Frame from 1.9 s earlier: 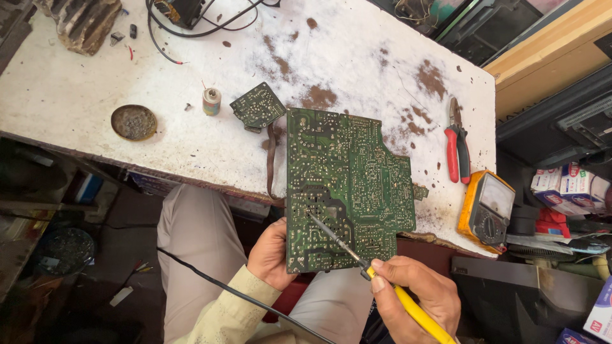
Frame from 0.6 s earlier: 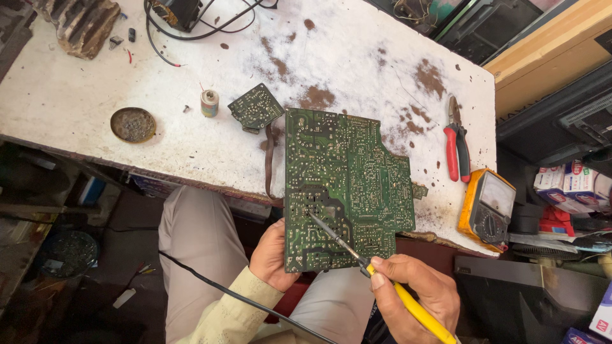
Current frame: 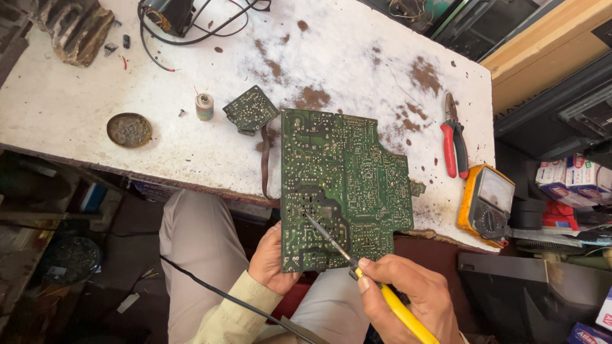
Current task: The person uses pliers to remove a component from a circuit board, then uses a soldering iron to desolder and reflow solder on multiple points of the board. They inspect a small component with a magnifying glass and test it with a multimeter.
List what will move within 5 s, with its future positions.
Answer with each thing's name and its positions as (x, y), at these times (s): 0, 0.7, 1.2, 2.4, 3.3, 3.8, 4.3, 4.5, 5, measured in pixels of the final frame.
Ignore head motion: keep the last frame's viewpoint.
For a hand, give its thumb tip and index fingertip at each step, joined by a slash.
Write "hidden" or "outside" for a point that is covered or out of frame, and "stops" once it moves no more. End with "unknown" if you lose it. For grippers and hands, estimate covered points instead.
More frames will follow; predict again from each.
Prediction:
yellow soldering iron: (371, 282) (385, 290) (384, 290) (368, 293) (376, 296) (369, 296) stops
left hand: (297, 221)/(309, 210) (300, 228)/(310, 217) (301, 231)/(311, 218) (296, 222)/(311, 218) (299, 231)/(311, 222) (297, 228)/(311, 223) (298, 226)/(312, 218) stops
right hand: (366, 281)/(365, 270) (377, 286)/(377, 274) (376, 284)/(377, 274) (360, 291)/(363, 281) (371, 292)/(372, 281) (364, 293)/(365, 284) (363, 289)/(364, 278) stops

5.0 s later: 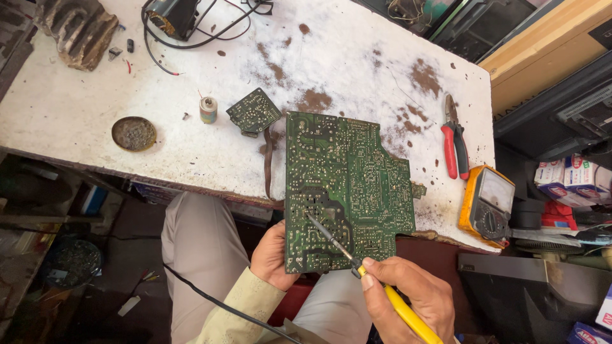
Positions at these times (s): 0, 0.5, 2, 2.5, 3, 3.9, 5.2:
yellow soldering iron: (373, 281) (368, 278) (364, 275) (358, 270) stops
large green circuit board: (343, 191) (344, 190) (338, 189) (334, 185) stops
left hand: (302, 223)/(313, 213) (302, 220)/(313, 212) (293, 226)/(302, 210) (290, 221)/(298, 207) (287, 221)/(296, 204) (285, 219)/(294, 203) (289, 216)/(299, 203)
right hand: (369, 277)/(369, 267) (365, 275)/(366, 269) (359, 271)/(360, 260) (354, 265)/(355, 258) stops

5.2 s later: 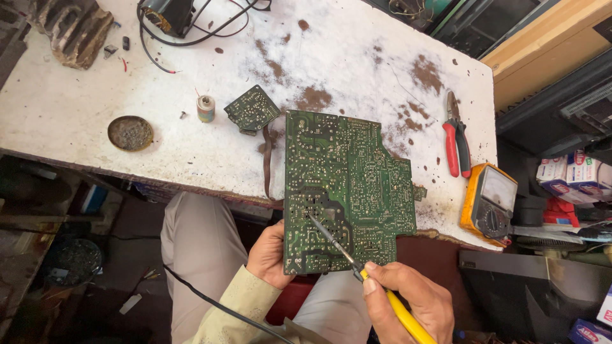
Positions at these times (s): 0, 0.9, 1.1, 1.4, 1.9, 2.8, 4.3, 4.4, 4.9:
yellow soldering iron: (372, 283) (365, 288) (365, 288) (367, 287) (366, 286) (362, 284) (363, 274) stops
right hand: (372, 281)/(372, 272) (363, 287)/(364, 275) (365, 286)/(366, 273) (363, 282)/(365, 270) (363, 284)/(364, 273) (362, 282)/(361, 271) (365, 276)/(365, 264) (365, 274)/(366, 262) (364, 269)/(366, 258)

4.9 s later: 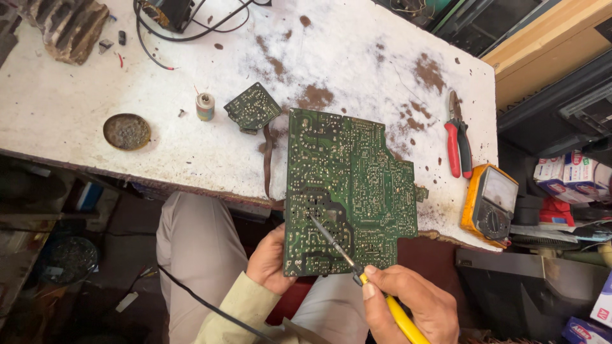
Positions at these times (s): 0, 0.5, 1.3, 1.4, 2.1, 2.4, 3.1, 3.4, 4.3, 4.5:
yellow soldering iron: (370, 285) (427, 285) (264, 153) (201, 150) (146, 177) (387, 282) outside (511, 312) (508, 323) (506, 322)
large green circuit board: (346, 192) (335, 190) (335, 190) (335, 190) (335, 190) (335, 190) (419, 190) (483, 206) stops
small black electronic component: hidden (268, 232) hidden hidden (116, 242) (208, 280) (453, 263) (500, 273) (475, 244) (473, 244)
left hand: (295, 224)/(310, 217) (254, 236)/(260, 234) (234, 279)/(224, 280) (210, 277)/(201, 278) (100, 247)/(113, 246) (186, 285)/(193, 287) (449, 263)/(449, 264) (501, 277)/(496, 277) (475, 243)/(469, 247) (473, 243)/(467, 248)
right hand: (371, 283)/(373, 271) (433, 284)/(420, 288) (260, 151)/(255, 124) (193, 145)/(186, 130) (130, 170)/(133, 164) (418, 280)/(393, 265) outside (528, 315)/(519, 313) (506, 324)/(512, 314) (504, 323)/(510, 313)

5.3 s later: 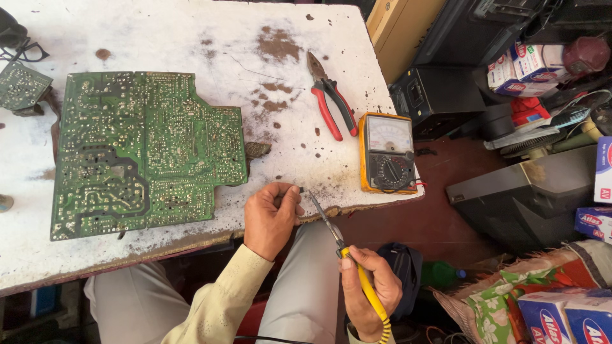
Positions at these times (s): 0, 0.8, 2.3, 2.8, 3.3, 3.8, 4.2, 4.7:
yellow soldering iron: (350, 260) (344, 259) (354, 262) (345, 272) (335, 272) stops
small black electronic component: (301, 190) (299, 191) (295, 197) (292, 202) stops
left hand: (296, 189)/(300, 196) (293, 190)/(296, 197) (290, 201)/(293, 200) (288, 207)/(290, 198) stops
right hand: (348, 261)/(352, 251) (342, 262)/(346, 252) (354, 266)/(357, 255) (344, 276)/(349, 264) (334, 276)/(339, 263) stops

